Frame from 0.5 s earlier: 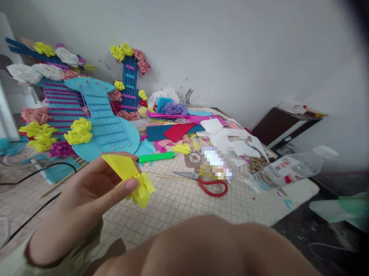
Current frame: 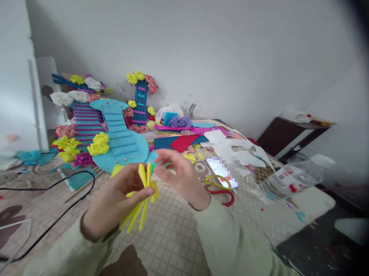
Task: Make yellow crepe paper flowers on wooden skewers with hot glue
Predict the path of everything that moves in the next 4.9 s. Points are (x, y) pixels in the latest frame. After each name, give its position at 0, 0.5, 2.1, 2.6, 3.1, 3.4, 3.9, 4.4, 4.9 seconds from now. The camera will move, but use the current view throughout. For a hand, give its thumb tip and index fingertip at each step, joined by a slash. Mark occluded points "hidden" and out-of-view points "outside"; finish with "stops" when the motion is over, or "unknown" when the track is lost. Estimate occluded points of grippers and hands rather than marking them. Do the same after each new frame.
folded yellow crepe paper flower: (144, 195) (141, 196) (127, 200) (136, 210) (142, 213) (127, 210) (143, 213) (136, 216) (145, 193)
left hand: (155, 188)/(151, 174) (151, 200)/(145, 183) (134, 203)/(136, 193) (138, 209)/(144, 203) (138, 213)/(147, 205) (142, 212)/(145, 205) (138, 210)/(147, 204) (141, 211)/(144, 205) (148, 185)/(152, 171)
right hand: (155, 172)/(154, 157) (150, 187)/(150, 175) unknown

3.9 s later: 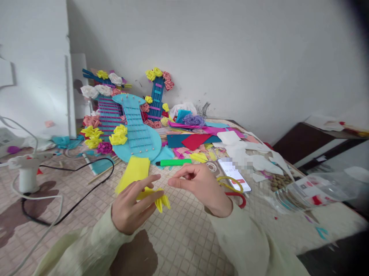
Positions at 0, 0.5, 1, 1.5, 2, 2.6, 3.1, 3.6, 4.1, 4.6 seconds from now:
folded yellow crepe paper flower: (158, 201) (154, 203) (165, 182) (153, 165) (154, 162) (153, 164) (150, 152) (146, 154) stops
left hand: (153, 198)/(163, 194) (158, 199)/(160, 194) (168, 175)/(172, 163) (157, 159)/(158, 153) (149, 165)/(159, 152) (154, 168)/(160, 159) (150, 156)/(150, 148) (149, 152)/(146, 149) (154, 157)/(150, 154) (152, 155)/(147, 152)
right hand: (167, 181)/(170, 181) (214, 190)/(213, 193) (209, 173)/(205, 172) (154, 166)/(153, 154) (160, 163)/(158, 159) (159, 168)/(161, 157) (164, 162)/(163, 165) (141, 184)/(141, 180) (141, 178)/(145, 184) (142, 181)/(142, 181)

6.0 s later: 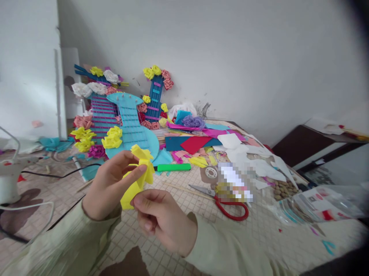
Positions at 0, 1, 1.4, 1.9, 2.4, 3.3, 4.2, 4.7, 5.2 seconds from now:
folded yellow crepe paper flower: (142, 165) (154, 186) (157, 186) (153, 189) (150, 184) (147, 180) (147, 180) (149, 185) (148, 182)
left hand: (146, 166)/(139, 164) (154, 179)/(157, 173) (150, 170)/(160, 175) (152, 186)/(155, 177) (152, 180)/(153, 170) (147, 176)/(149, 165) (147, 176)/(150, 166) (148, 175)/(153, 173) (159, 186)/(164, 182)
right hand: (134, 200)/(134, 209) (172, 176)/(168, 161) (166, 186)/(163, 171) (160, 191)/(159, 177) (175, 162)/(167, 164) (178, 160)/(170, 155) (183, 151)/(167, 161) (178, 155)/(162, 156) (161, 170)/(149, 171)

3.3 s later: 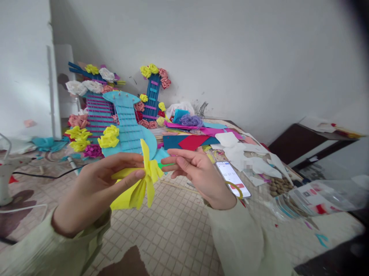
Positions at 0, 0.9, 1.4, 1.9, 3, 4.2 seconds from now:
left hand: (145, 173)/(146, 163) (144, 174)/(147, 163) (145, 173)/(151, 171) (157, 184)/(162, 180) (154, 179)/(156, 179) (157, 179)/(160, 180)
right hand: (176, 157)/(168, 152) (181, 148)/(165, 159) (176, 152)/(160, 154) (159, 167)/(147, 169) (186, 145)/(177, 145) (189, 151)/(190, 149)

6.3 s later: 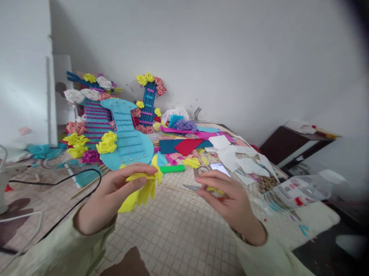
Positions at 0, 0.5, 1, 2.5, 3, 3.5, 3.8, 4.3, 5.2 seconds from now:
folded yellow crepe paper flower: (146, 182) (151, 189) (150, 188) (143, 191) (145, 189) (143, 188) (141, 184) (143, 180) (143, 201)
left hand: (146, 177)/(154, 173) (153, 183)/(160, 179) (150, 179)/(156, 171) (151, 180)/(147, 182) (152, 177)/(148, 173) (151, 175)/(147, 169) (150, 171)/(146, 168) (151, 173)/(148, 169) (145, 189)/(141, 186)
right hand: (199, 192)/(194, 182) (181, 169)/(180, 173) (170, 183)/(170, 166) (167, 167)/(163, 167) (158, 185)/(158, 179) (172, 165)/(164, 163) (156, 181)/(161, 173) (153, 180)/(155, 184) (180, 174)/(179, 175)

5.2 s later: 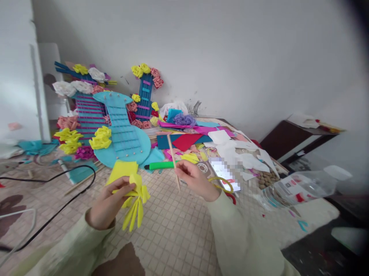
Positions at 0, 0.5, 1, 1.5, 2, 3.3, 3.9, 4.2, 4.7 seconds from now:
folded yellow crepe paper flower: (136, 199) (136, 207) (138, 216) (141, 203) (143, 208) (145, 205) (144, 207) stops
wooden skewer: (174, 162) (164, 160) (148, 198) (143, 186) (146, 187) (155, 188) (157, 190) (157, 193) (156, 197)
left hand: (138, 186)/(135, 183) (139, 193)/(137, 192) (148, 203)/(145, 203) (144, 205)/(142, 198) (145, 203)/(150, 197) (151, 207)/(147, 208) (147, 208)/(143, 211) (150, 207)/(150, 205) (146, 205)/(142, 209)
right hand: (176, 170)/(175, 172) (169, 174)/(169, 167) (152, 208)/(152, 198) (146, 197)/(150, 195) (148, 196)/(151, 197) (150, 209)/(155, 194) (151, 207)/(153, 197) stops

